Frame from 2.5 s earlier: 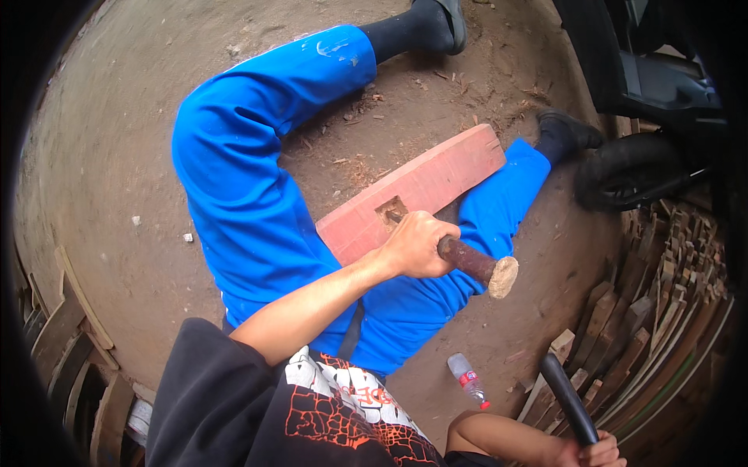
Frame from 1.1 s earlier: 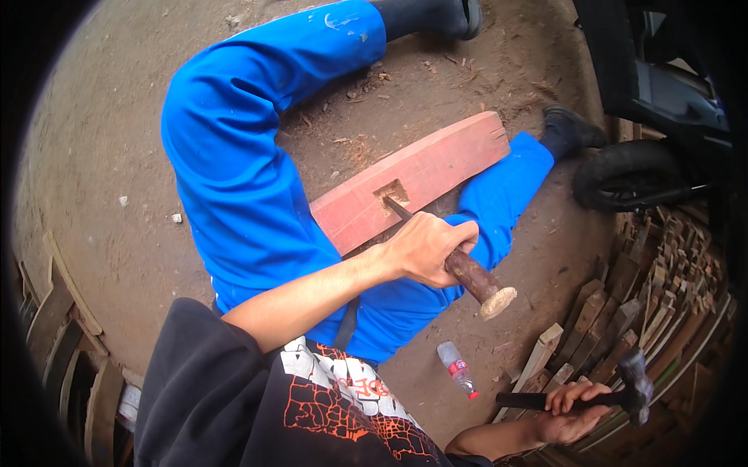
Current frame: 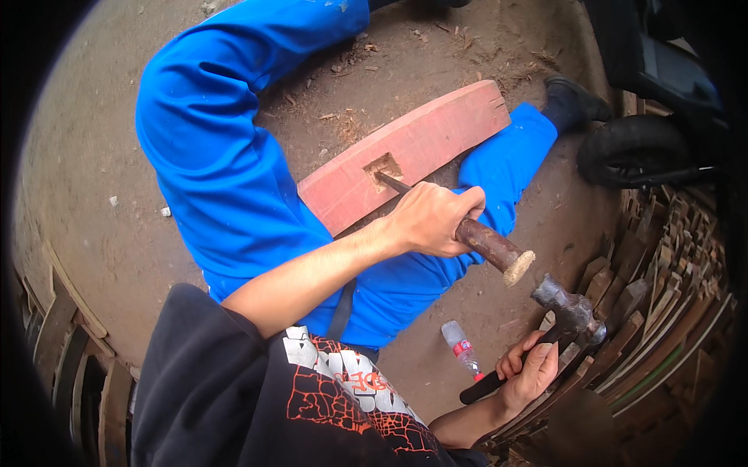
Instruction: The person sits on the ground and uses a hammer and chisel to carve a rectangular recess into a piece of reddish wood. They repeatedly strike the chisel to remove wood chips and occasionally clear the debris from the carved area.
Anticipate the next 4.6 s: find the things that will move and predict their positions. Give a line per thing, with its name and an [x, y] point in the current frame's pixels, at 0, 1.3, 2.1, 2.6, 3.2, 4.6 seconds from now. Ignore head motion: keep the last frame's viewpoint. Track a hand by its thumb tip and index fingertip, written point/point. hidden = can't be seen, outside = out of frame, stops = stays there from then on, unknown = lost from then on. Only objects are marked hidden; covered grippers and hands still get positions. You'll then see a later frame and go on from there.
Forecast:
wooden-handled chisel: [467, 231] [409, 294] [415, 286] [419, 287] [417, 285] [417, 278]
ball-peen hammer with black grip: [549, 340] [436, 294] [429, 292] [430, 291] [431, 291] [436, 288]
reddish wood plank with carved recess: [409, 149] [409, 149] [409, 149] [414, 119] [414, 120] [386, 109]
left hand: [471, 238]/[471, 210] [409, 306]/[425, 294] [358, 198]/[372, 158] [348, 181]/[356, 151] [359, 180]/[360, 145] [353, 141]/[347, 128]
right hand: [549, 344]/[526, 346] [419, 318]/[416, 289] [424, 317]/[420, 304] [427, 315]/[421, 303] [428, 315]/[423, 305] [427, 305]/[424, 299]

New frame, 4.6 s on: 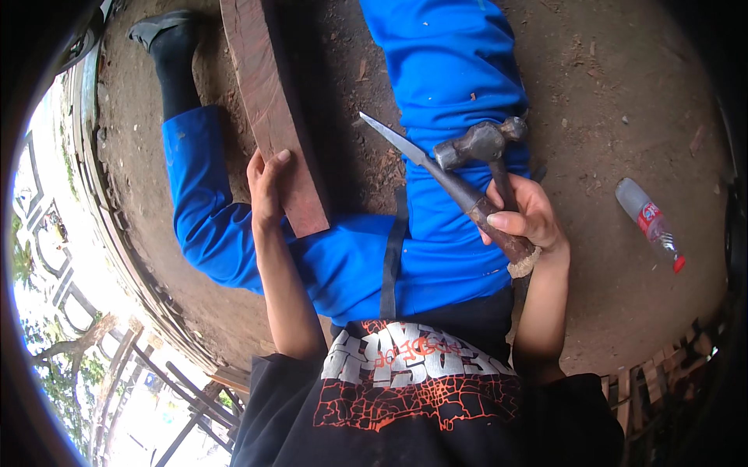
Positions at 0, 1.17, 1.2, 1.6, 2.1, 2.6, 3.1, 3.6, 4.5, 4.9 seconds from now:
wooden-handled chisel: [458, 191] [467, 187] [467, 186] [476, 178] [495, 177] [497, 175] [503, 174] [476, 217] [417, 205] [408, 210]
ball-peen hammer with black grip: [501, 181] [507, 180] [509, 179] [515, 178] [526, 171] [529, 170] [532, 168] [516, 216] [483, 245] [460, 257]
reddish wood plank with carved recess: [269, 111] [331, 93] [332, 93] [336, 82] [330, 71] [321, 80] [338, 61] [347, 66] stops
left hand: [284, 153]/[287, 141] [324, 133]/[298, 124] [330, 132]/[302, 122] [385, 140]/[309, 117] [376, 150]/[302, 113] [350, 161]/[281, 114] [386, 153]/[311, 113] [417, 175]/[356, 123] [421, 159]/[393, 133] [461, 193]/[417, 182]
right hand: [492, 220]/[501, 205] [503, 215]/[508, 202] [504, 215]/[509, 202] [516, 207]/[516, 197] [544, 205]/[529, 190] [552, 200]/[534, 187] [564, 203]/[542, 187] [507, 285]/[520, 229] [441, 311]/[479, 240] [418, 326]/[450, 257]

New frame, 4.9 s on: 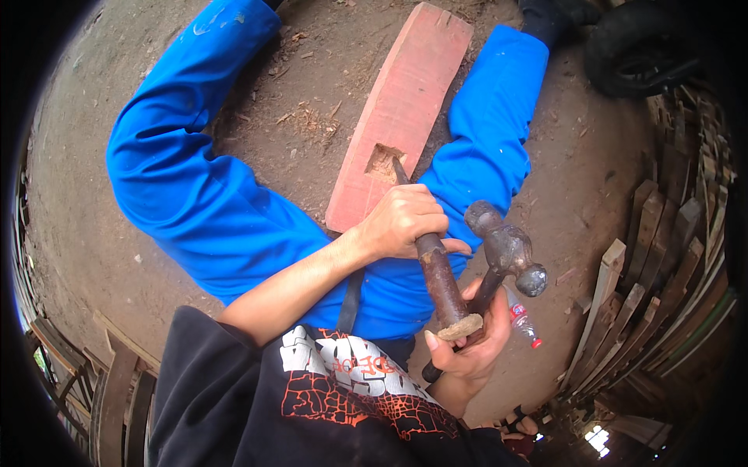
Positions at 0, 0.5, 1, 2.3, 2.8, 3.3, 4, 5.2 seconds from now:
wooden-handled chisel: [430, 251] [421, 259] [465, 187] [485, 194] [491, 225] [461, 211] [485, 219] [479, 166]
ball-peen hammer with black grip: [485, 292] [469, 292] [597, 343] [596, 343] [619, 382] [596, 366] [581, 350] [670, 404]
left hand: [457, 255]/[434, 234] [452, 252]/[444, 230] [482, 180]/[458, 183] [482, 198]/[472, 193] [487, 227]/[478, 216] [467, 211]/[456, 205] [480, 234]/[495, 222] [525, 182]/[508, 160]
right hand: [428, 336]/[469, 291] [418, 342]/[449, 288] [606, 363]/[587, 336] [625, 334]/[590, 346] [641, 394]/[612, 387] [610, 380]/[582, 368] [591, 365]/[566, 349] unknown

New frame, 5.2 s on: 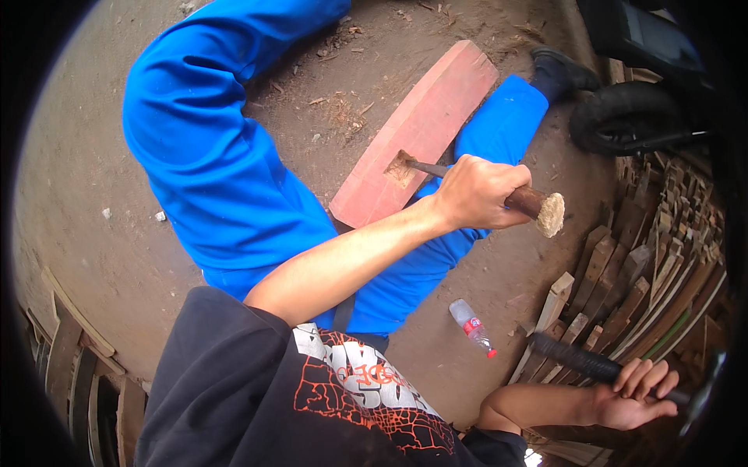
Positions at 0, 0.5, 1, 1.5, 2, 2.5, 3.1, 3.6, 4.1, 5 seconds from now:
wooden-handled chisel: [491, 190] [489, 187] [497, 176] [496, 181] [494, 179] [489, 194] [487, 89] [506, 111] [486, 131] [472, 228]
ball-peen hammer with black grip: [637, 382] [640, 372] [656, 337] [662, 313] [597, 293] [601, 329] [586, 329] [572, 323] [566, 334] [540, 348]
left hand: [524, 209]/[517, 190] [533, 206]/[515, 188] [539, 194]/[525, 176] [540, 198]/[524, 181] [536, 193]/[519, 178] [525, 213]/[516, 202] [505, 95]/[493, 84] [538, 126]/[534, 105] [517, 139]/[525, 124] [501, 231]/[491, 225]
right hand: [673, 411]/[658, 390] [679, 380]/[655, 370] [700, 320]/[678, 322] [705, 287]/[685, 292] [617, 266]/[597, 286] [643, 303]/[618, 314] [624, 307]/[600, 314] [605, 306]/[579, 312] [601, 327]/[576, 328] [554, 362]/[521, 347]

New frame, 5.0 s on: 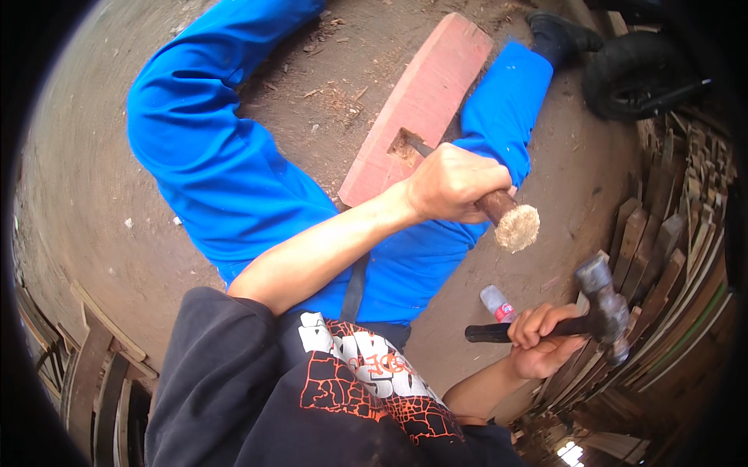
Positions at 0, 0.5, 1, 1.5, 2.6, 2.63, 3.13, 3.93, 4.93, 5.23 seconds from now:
wooden-handled chisel: [479, 196] [480, 188] [477, 185] [491, 165] [425, 131] [428, 132] [461, 100] [439, 210] stops
ball-peen hammer with black grip: [567, 327] [584, 334] [577, 324] [627, 329] [565, 244] [560, 244] [482, 242] [480, 231] stops
left hand: [512, 196]/[499, 191] [504, 198]/[503, 189] [499, 200]/[502, 189] [534, 179]/[522, 161] [511, 54]/[501, 46] [514, 58]/[505, 50] [499, 96]/[491, 96] [453, 219]/[444, 213] [460, 229]/[446, 213] [465, 227]/[449, 213]
right hand: [583, 343]/[546, 327] [603, 337]/[576, 329] [596, 320]/[562, 328] [665, 311]/[632, 318] [580, 221]/[560, 248] [573, 222]/[553, 248] [500, 229]/[474, 250] [493, 218]/[470, 238] stops

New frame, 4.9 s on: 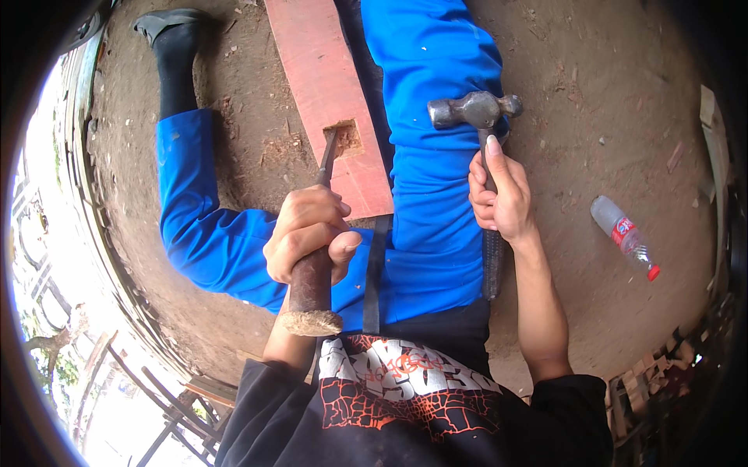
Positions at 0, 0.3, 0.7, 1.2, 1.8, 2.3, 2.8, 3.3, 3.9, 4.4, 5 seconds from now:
wooden-handled chisel: [316, 239] [317, 237] [316, 247] [352, 220] [330, 130] [349, 96] [337, 87] [318, 79] [308, 71] [330, 65] [406, 135]
ball-peen hammer with black grip: [489, 169] [488, 169] [492, 168] [547, 172] [494, 404] [599, 328] [531, 219] [297, 119] hidden hidden [655, 255]
left hand: [369, 234]/[338, 228] [370, 229]/[341, 227] [369, 232]/[340, 233] [393, 185]/[354, 197] [353, 115]/[314, 109] [371, 73]/[339, 71] [351, 52]/[328, 54] [311, 36]/[298, 46] [295, 35]/[289, 41] [340, 33]/[318, 40] [448, 143]/[405, 131]
right hand: [498, 137]/[485, 180] [500, 137]/[484, 178] [506, 136]/[489, 177] [554, 163]/[544, 194] unknown

